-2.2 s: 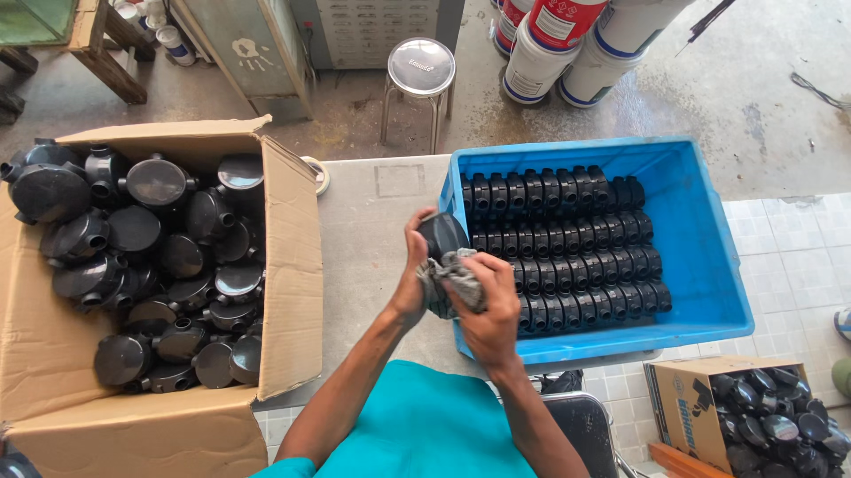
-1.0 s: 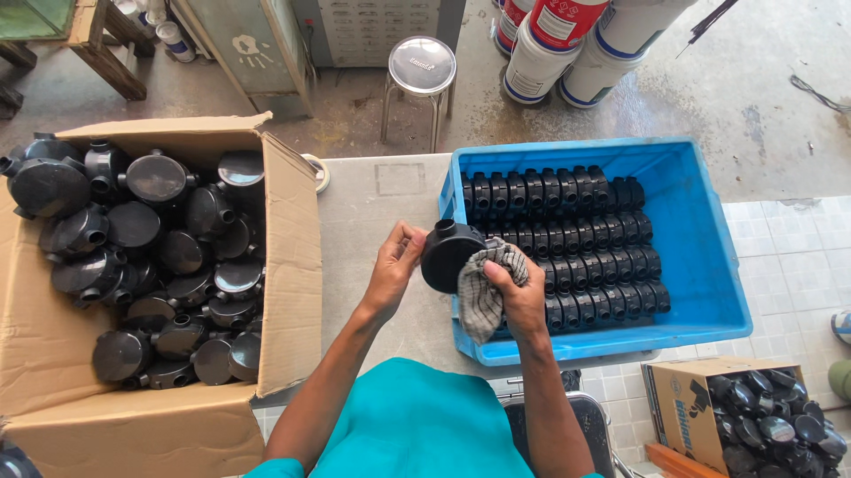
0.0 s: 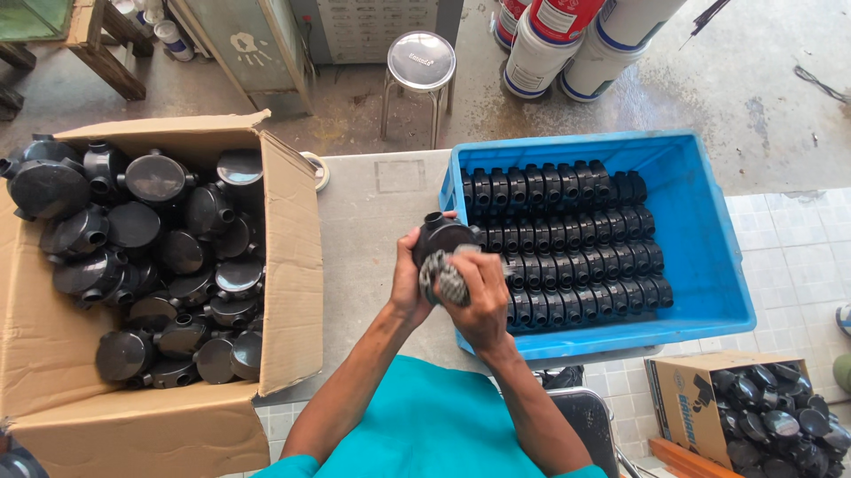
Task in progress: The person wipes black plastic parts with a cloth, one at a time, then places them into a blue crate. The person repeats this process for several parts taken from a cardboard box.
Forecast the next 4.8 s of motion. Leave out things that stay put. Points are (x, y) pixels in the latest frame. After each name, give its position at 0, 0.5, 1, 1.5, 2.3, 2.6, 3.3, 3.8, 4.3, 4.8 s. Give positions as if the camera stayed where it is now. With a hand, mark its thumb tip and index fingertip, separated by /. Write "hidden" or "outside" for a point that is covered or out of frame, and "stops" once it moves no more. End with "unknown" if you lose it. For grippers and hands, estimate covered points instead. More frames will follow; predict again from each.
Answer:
round black plastic lidded part: (444, 247) (440, 246) (442, 245) (447, 261) (463, 294) (464, 296) (464, 295) (458, 306) (454, 307) (408, 286)
gray checkered cloth: (448, 275) (458, 286) (450, 295) (467, 312) (471, 351) (474, 354) (482, 349) (490, 355) (483, 355) (479, 332)
left hand: (417, 233)/(454, 219) (409, 230)/(444, 214) (416, 239)/(434, 223) (442, 272)/(438, 233) (470, 315)/(471, 262) (471, 344)/(474, 263) (457, 302)/(470, 245) (426, 331)/(468, 315) (388, 224)/(437, 205) (375, 217)/(434, 207)
right hand: (437, 279)/(448, 266) (458, 283)/(466, 266) (439, 298)/(455, 265) (455, 297)/(467, 263) (477, 332)/(462, 281) (473, 326)/(464, 283) (507, 313)/(458, 281) (503, 313)/(454, 288) (485, 287)/(435, 288) (485, 278)/(473, 278)

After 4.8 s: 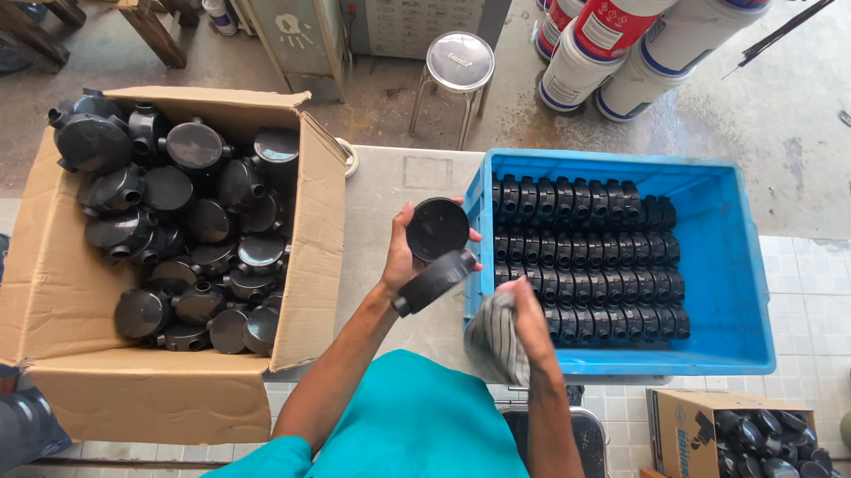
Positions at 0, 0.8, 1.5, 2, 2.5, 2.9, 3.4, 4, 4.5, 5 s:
round black plastic lidded part: (433, 281) (451, 321) (468, 337) (480, 338) (453, 289) (459, 274) (450, 271) (430, 268) (453, 267) (451, 262)
gray checkered cloth: (496, 337) (510, 295) (472, 275) (481, 267) (532, 290) (489, 343) (481, 342) (492, 298) (466, 281) (465, 261)
left hand: (409, 209)/(468, 206) (428, 224)/(481, 233) (461, 233)/(507, 249) (468, 238)/(510, 241) (413, 203)/(470, 199) (411, 216)/(476, 191) (394, 257)/(465, 218) (369, 224)/(434, 203) (424, 247)/(457, 204) (431, 229)/(457, 199)
right hand: (510, 283)/(496, 282) (517, 292)/(548, 277) (473, 285)/(481, 266) (487, 265)/(497, 248) (549, 272)/(558, 250) (485, 292)/(473, 282) (476, 286)/(466, 281) (500, 288)/(527, 274) (438, 282)/(461, 258) (457, 293)/(455, 261)

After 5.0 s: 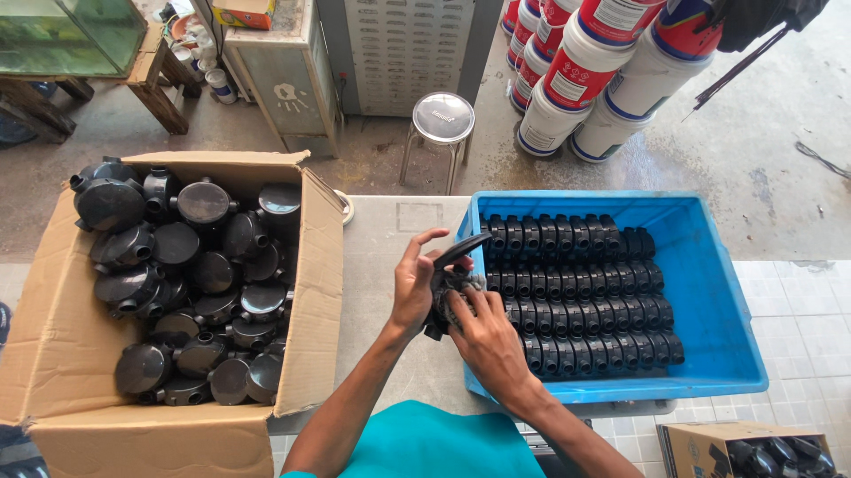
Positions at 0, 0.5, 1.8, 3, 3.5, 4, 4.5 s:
round black plastic lidded part: (445, 297) (450, 303) (460, 304) (420, 300) (431, 309) (460, 312) (461, 317)
gray checkered cloth: (459, 297) (462, 308) (468, 300) (472, 337) (477, 339) (463, 347) (463, 347)
left hand: (426, 267)/(448, 240) (425, 260)/(455, 246) (446, 267)/(460, 247) (370, 254)/(430, 261) (379, 258)/(448, 270) (401, 272)/(465, 267) (425, 265)/(462, 248)
right hand: (453, 329)/(450, 297) (462, 321)/(461, 298) (463, 309)/(465, 293) (477, 348)/(481, 326) (482, 342)/(494, 317) (486, 331)/(489, 291) (477, 338)/(483, 304)

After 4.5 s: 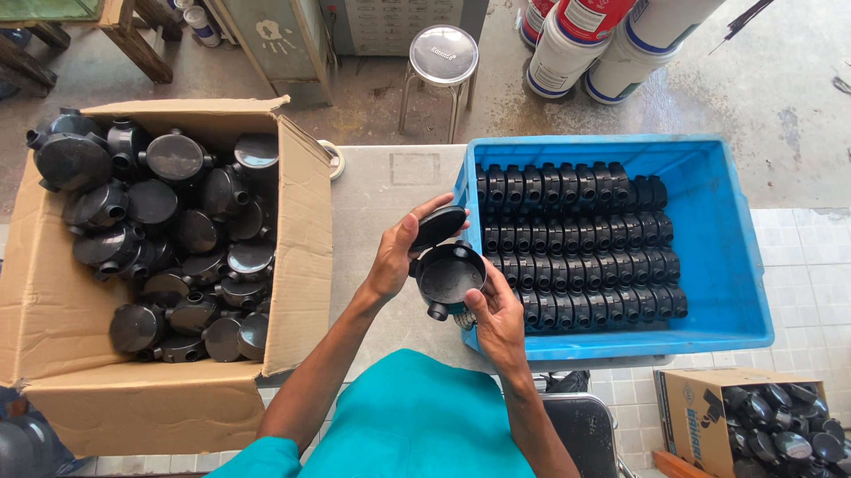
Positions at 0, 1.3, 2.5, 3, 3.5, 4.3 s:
round black plastic lidded part: (449, 274) (474, 271) (665, 205) (665, 184) (642, 181) (641, 176)
left hand: (407, 218)/(450, 199) (474, 317)/(455, 234) (664, 223)/(639, 209) (663, 218)/(648, 204) (599, 246)/(596, 235) (551, 291)/(551, 285)
right hand: (467, 294)/(475, 258) (488, 297)/(510, 256) (634, 245)/(667, 218) (651, 212)/(666, 200) (629, 203)/(649, 187) (635, 193)/(652, 177)

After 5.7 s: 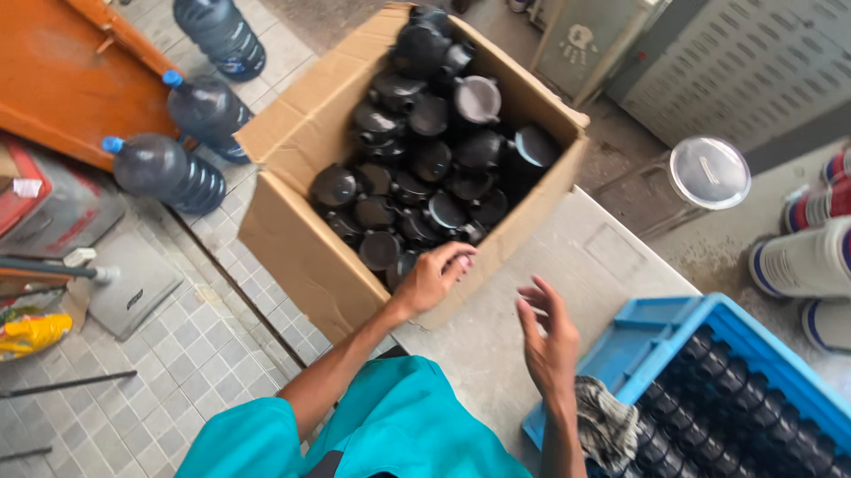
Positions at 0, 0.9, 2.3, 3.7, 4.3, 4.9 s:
gray checkered cloth: (605, 425) (605, 425) (606, 440) (633, 429) (638, 440) (692, 451)
round black plastic lidded part: (406, 272) (407, 266) (636, 395) (656, 413) (673, 421) (664, 435)
left hand: (466, 265)/(477, 259) (419, 256)/(406, 223) (619, 368)/(639, 353) (647, 398)/(657, 395) (663, 412)/(674, 406) (662, 424)/(678, 419)
right hand: (522, 309)/(533, 286) (421, 247)/(440, 224) (608, 467)/(635, 446) (612, 426)/(639, 421) (630, 437)/(646, 434) (682, 440)/(707, 442)

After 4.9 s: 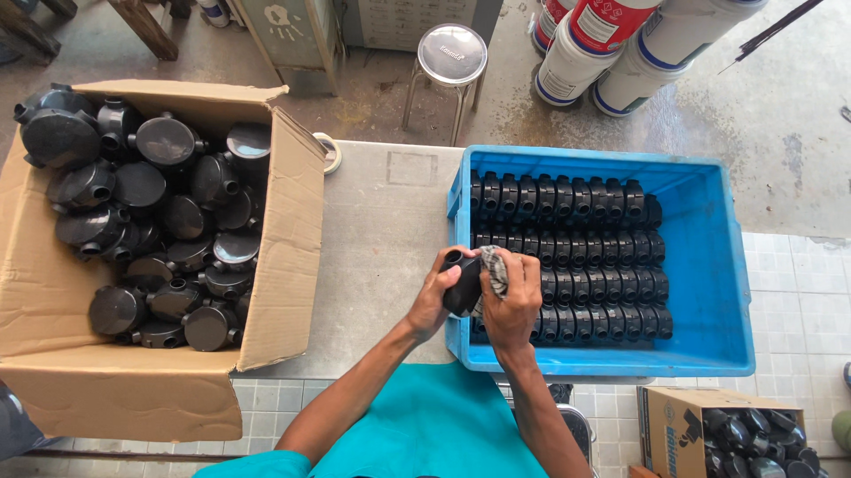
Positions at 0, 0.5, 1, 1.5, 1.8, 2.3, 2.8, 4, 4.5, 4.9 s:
gray checkered cloth: (493, 272) (498, 301) (474, 279) (486, 279) (474, 283) (491, 272) (496, 269) (499, 276) (478, 270) (472, 273)
round black plastic lidded part: (461, 280) (426, 255) (452, 266) (442, 279) (442, 265) (454, 253) (446, 246) (468, 262) (454, 252) (454, 241)
left hand: (459, 273)/(472, 259) (391, 274)/(433, 227) (469, 316)/(465, 244) (447, 271)/(449, 246) (443, 255)/(441, 236) (450, 257)/(437, 236) (449, 252)/(423, 222) (460, 267)/(458, 224) (444, 238)/(466, 221) (453, 248)/(448, 217)
right hand: (484, 270)/(498, 258) (510, 290)/(521, 273) (460, 295)/(480, 262) (475, 266)/(487, 255) (471, 279)/(481, 265) (487, 262)/(494, 251) (492, 261)/(514, 248) (502, 265)/(510, 251) (473, 264)/(475, 250) (462, 273)/(480, 256)

